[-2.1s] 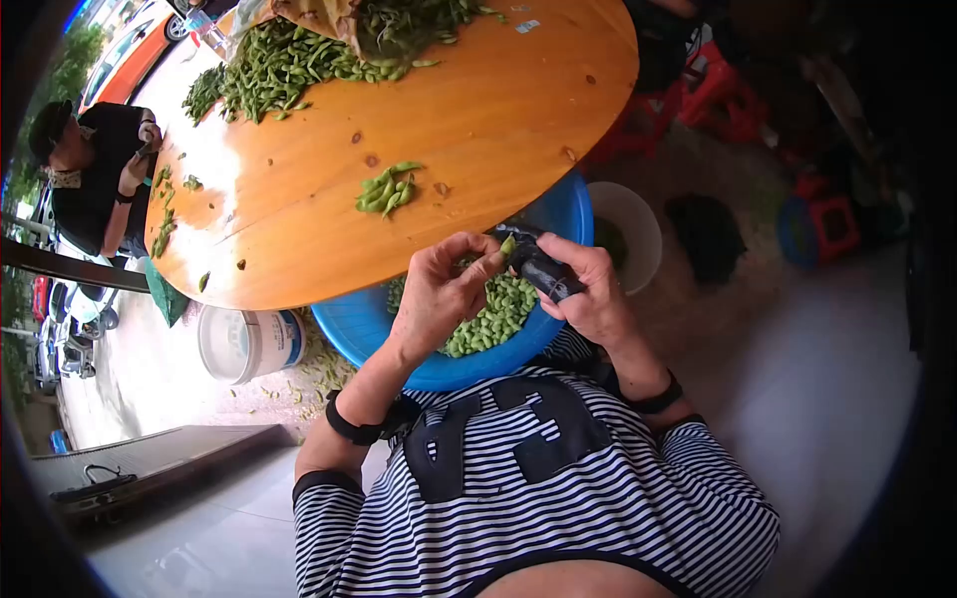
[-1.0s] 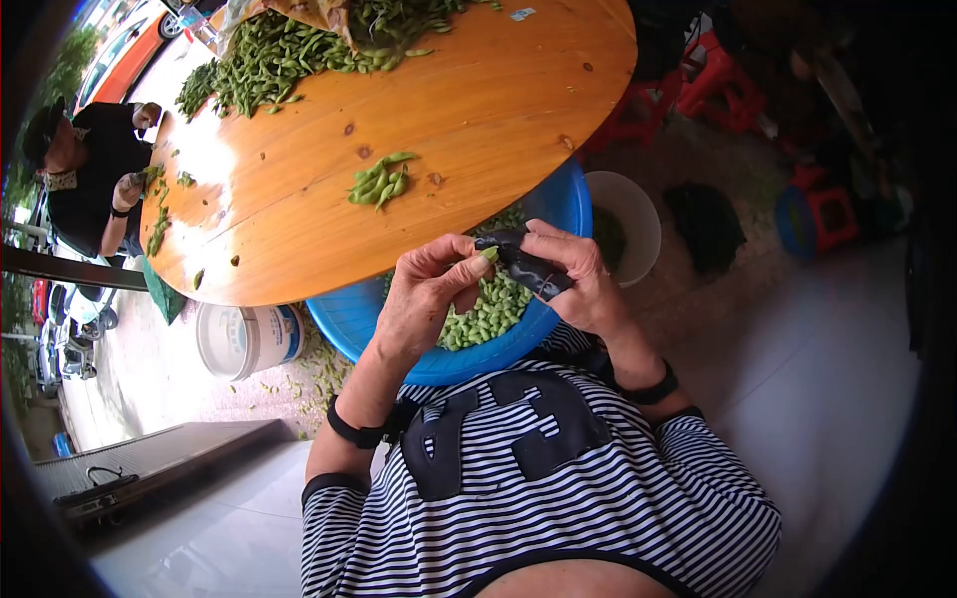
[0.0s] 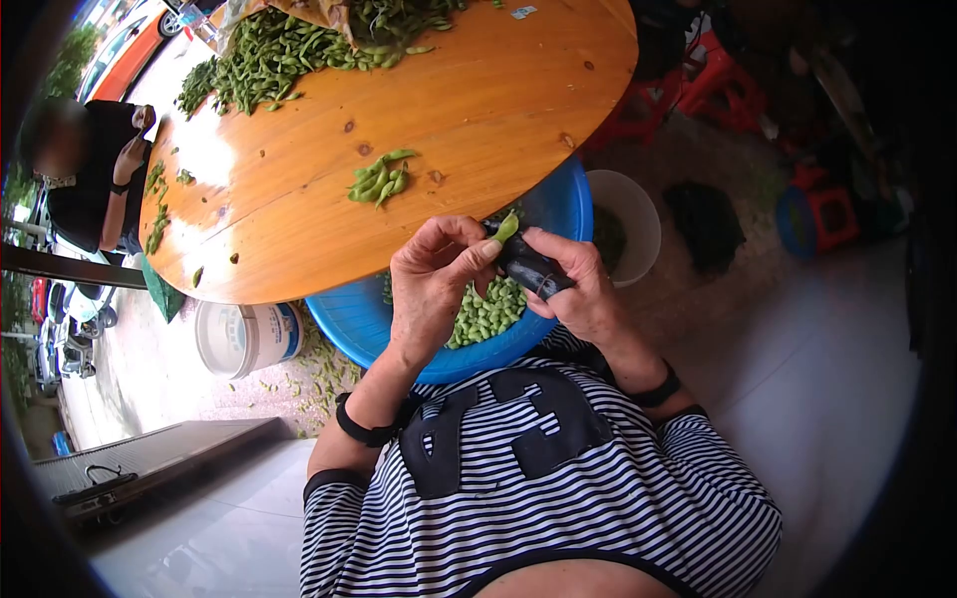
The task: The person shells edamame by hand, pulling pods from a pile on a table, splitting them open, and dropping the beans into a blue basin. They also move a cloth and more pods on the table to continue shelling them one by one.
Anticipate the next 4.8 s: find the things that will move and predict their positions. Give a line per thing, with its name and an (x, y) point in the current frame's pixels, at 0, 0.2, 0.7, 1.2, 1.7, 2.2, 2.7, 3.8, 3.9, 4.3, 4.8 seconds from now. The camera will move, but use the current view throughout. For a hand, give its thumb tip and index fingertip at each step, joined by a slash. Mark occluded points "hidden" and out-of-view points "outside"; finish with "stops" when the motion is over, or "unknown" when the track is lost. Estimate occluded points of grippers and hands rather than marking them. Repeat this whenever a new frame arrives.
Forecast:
green edamame pod: (507, 229) (503, 230) (505, 232) (509, 235) (492, 254) (530, 230) (566, 208) hidden hidden hidden hidden
green edamame pod: hidden hidden hidden hidden hidden hidden hidden (469, 227) (475, 231) (483, 251) hidden
left hand: (492, 245)/(488, 240) (489, 245)/(484, 244) (493, 255)/(483, 253) (491, 259)/(483, 255) (488, 259)/(489, 226) (475, 284)/(480, 272) (481, 259)/(479, 218) (469, 240)/(456, 234) (475, 244)/(465, 239) (481, 263)/(465, 258) (477, 284)/(477, 269)
right hand: (533, 292)/(510, 263) (540, 276)/(510, 264) (542, 269)/(514, 268) (555, 281)/(515, 271) (536, 278)/(511, 246) (578, 237)/(568, 218) (566, 225)/(565, 200) (527, 273)/(494, 262) (524, 270)/(495, 261) (538, 275)/(502, 259) (555, 266)/(537, 232)

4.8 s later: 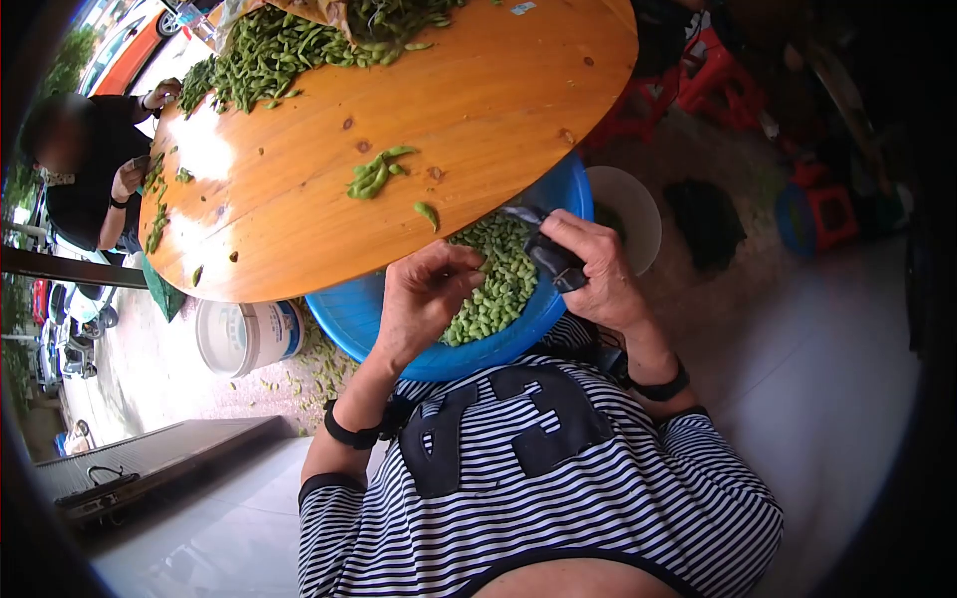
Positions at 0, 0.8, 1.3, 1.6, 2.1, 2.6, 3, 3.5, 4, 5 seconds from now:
green edamame pod: (428, 214) (428, 214) (427, 209) (483, 223) (495, 235) hidden hidden hidden hidden hidden
left hand: (477, 281)/(477, 266) (509, 281)/(506, 263) (428, 211)/(431, 199) (472, 234)/(470, 230) (487, 250)/(472, 235) (480, 268)/(480, 259) (455, 284)/(456, 275) (431, 209)/(438, 195) (427, 179)/(427, 172) (477, 244)/(482, 250)
right hand: (555, 262)/(537, 228) (530, 270)/(523, 241) (621, 209)/(616, 185) (539, 270)/(503, 261) (547, 270)/(508, 259) (540, 268)/(527, 238) (573, 240)/(566, 216) (604, 199)/(607, 176) (590, 225)/(580, 195) (532, 282)/(503, 255)

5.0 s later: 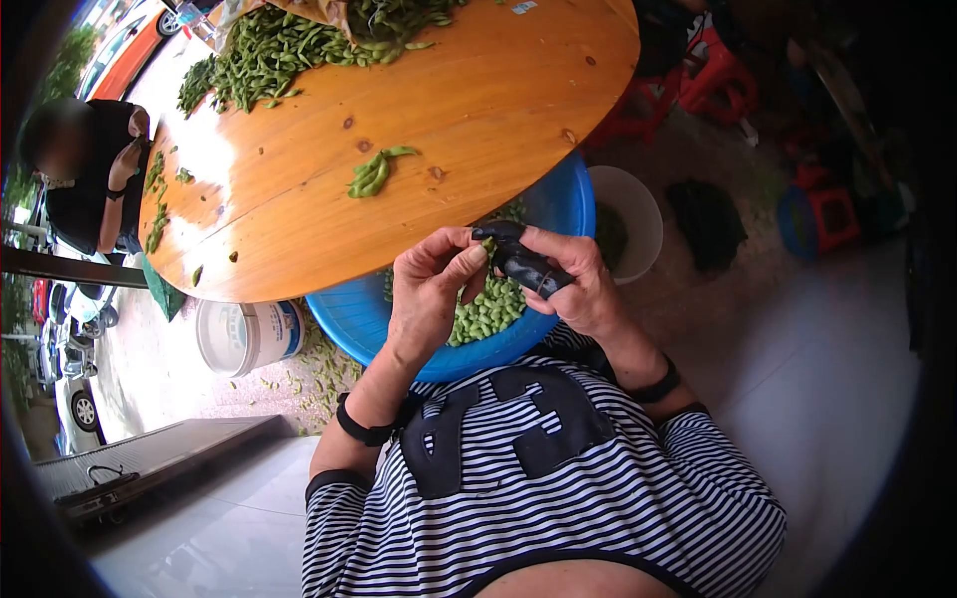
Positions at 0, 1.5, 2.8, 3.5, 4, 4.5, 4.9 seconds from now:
green edamame pod: (489, 247) hidden (483, 267) (489, 272) (487, 267) (493, 258) (500, 253)
left hand: (478, 244)/(483, 250) (485, 270)/(487, 288) (467, 257)/(474, 254) (476, 254)/(483, 255) (477, 251)/(483, 255) (488, 255)/(487, 265) (490, 241)/(494, 242)
right hand: (534, 283)/(504, 256) (529, 284)/(499, 261) (507, 265)/(493, 220) (510, 270)/(505, 249) (510, 273)/(510, 249) (502, 291)/(502, 250) (522, 267)/(523, 237)

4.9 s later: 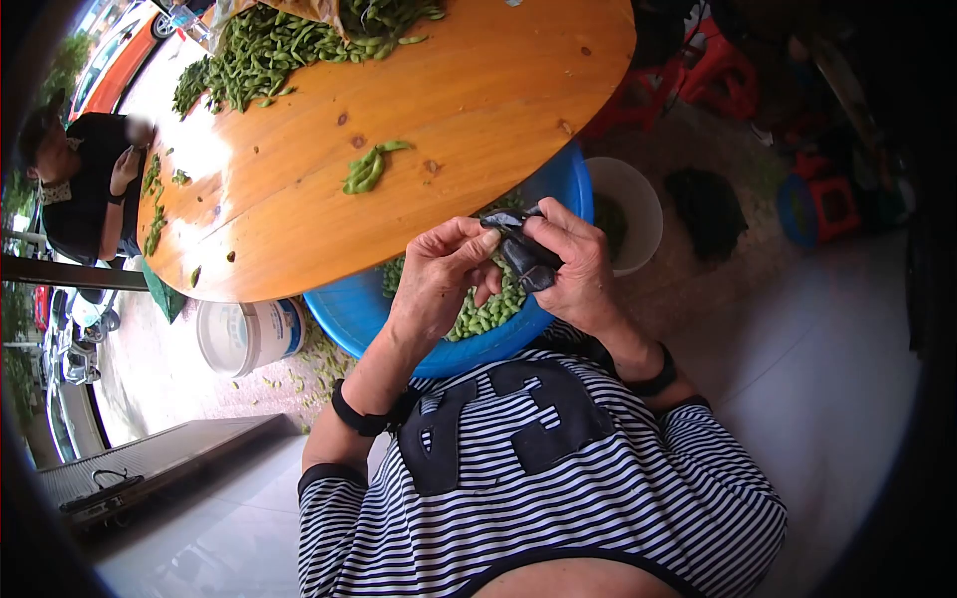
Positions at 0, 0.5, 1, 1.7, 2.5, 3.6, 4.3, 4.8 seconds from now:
green edamame pod: (496, 247) (550, 224) hidden hidden hidden hidden hidden hidden
green edamame pod: hidden hidden hidden (392, 170) (493, 220) (485, 234) (493, 216) (494, 231)
left hand: (486, 234)/(491, 235) (530, 246)/(543, 218) (492, 269)/(500, 261) (384, 184)/(383, 174) (482, 227)/(484, 227) (480, 248)/(491, 230) (483, 237)/(481, 243) (482, 247)/(479, 259)
right hand: (519, 260)/(520, 230) (575, 237)/(558, 214) (683, 194)/(686, 165) (606, 193)/(596, 168) (539, 272)/(507, 237) (522, 274)/(507, 237) (540, 260)/(509, 258) (549, 266)/(516, 245)

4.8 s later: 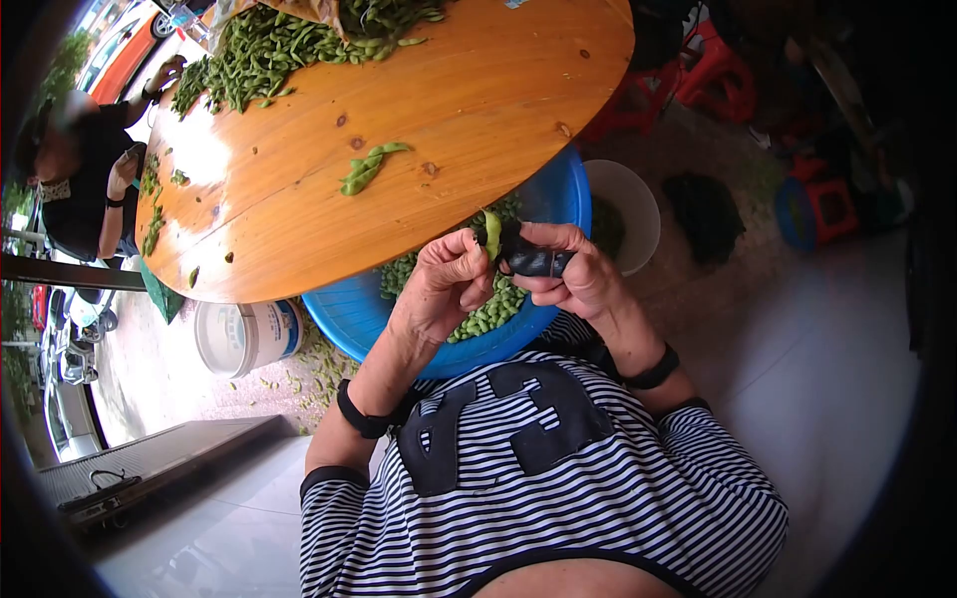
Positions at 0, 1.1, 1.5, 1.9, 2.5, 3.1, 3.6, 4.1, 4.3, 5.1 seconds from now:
green edamame pod: (492, 233) (652, 173) hidden hidden hidden hidden hidden hidden hidden hidden
green edamame pod: (393, 147) (393, 147) (402, 119) (491, 218) (496, 220) (484, 229) (468, 237) (477, 241) (476, 242) hidden
left hand: (481, 249)/(478, 261) (428, 200)/(431, 186) (400, 129)/(396, 117) (479, 226)/(480, 238) (488, 236)/(478, 238) (484, 241)/(479, 252) (469, 243)/(487, 234) (466, 243)/(484, 230) (462, 244)/(476, 233) (353, 199)/(349, 192)
right hand: (547, 268)/(514, 247) (670, 181)/(676, 160) (631, 194)/(627, 171) (544, 267)/(508, 258) (545, 261)/(511, 250) (533, 267)/(512, 238) (509, 289)/(491, 248) (519, 266)/(500, 235) (519, 267)/(500, 236) (630, 206)/(627, 179)

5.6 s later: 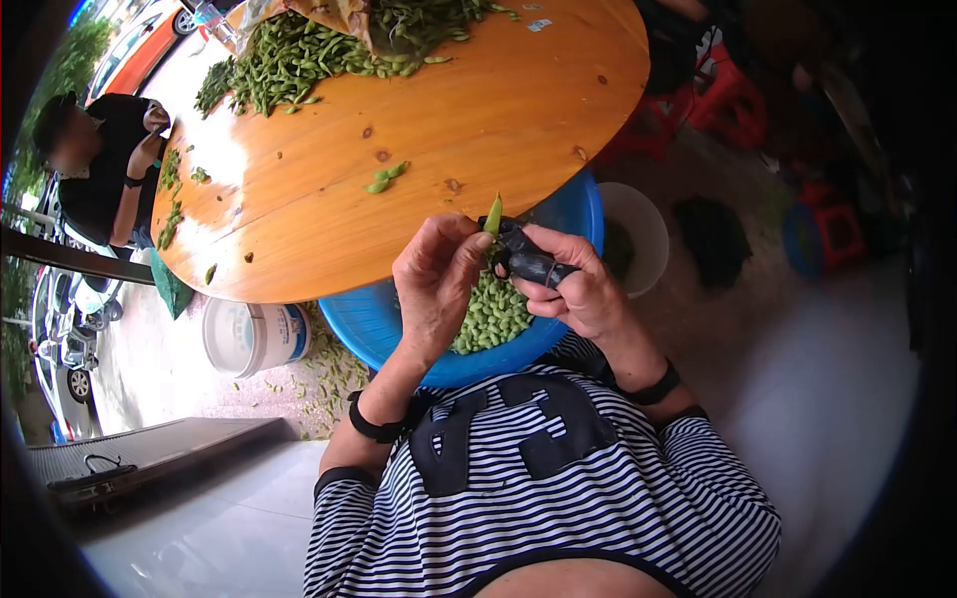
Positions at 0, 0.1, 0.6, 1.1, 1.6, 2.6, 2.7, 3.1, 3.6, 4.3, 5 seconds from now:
green edamame pod: (493, 217) (504, 225) (503, 244) (496, 244) (503, 252) (492, 263) (492, 263) (493, 259) (607, 200) hidden hidden
green edamame pod: (378, 187) (378, 187) (378, 187) (378, 187) (378, 187) (378, 187) (378, 187) (378, 187) (378, 187) (468, 234) (505, 248)
left hand: (487, 242)/(478, 238) (488, 243)/(479, 240) (481, 255)/(468, 255) (464, 243)/(467, 230) (486, 270)/(486, 248) (493, 267)/(517, 254) (487, 261)/(516, 247) (493, 263)/(518, 245) (504, 309)/(509, 296) (464, 242)/(457, 238) (501, 257)/(488, 256)
right hand: (542, 276)/(503, 263) (547, 275)/(508, 265) (539, 285)/(506, 273) (539, 271)/(511, 255) (542, 295)/(514, 268) (529, 302)/(513, 269) (531, 301)/(514, 265) (531, 300)/(516, 263) (620, 237)/(623, 217) (550, 282)/(521, 266) (555, 283)/(517, 263)

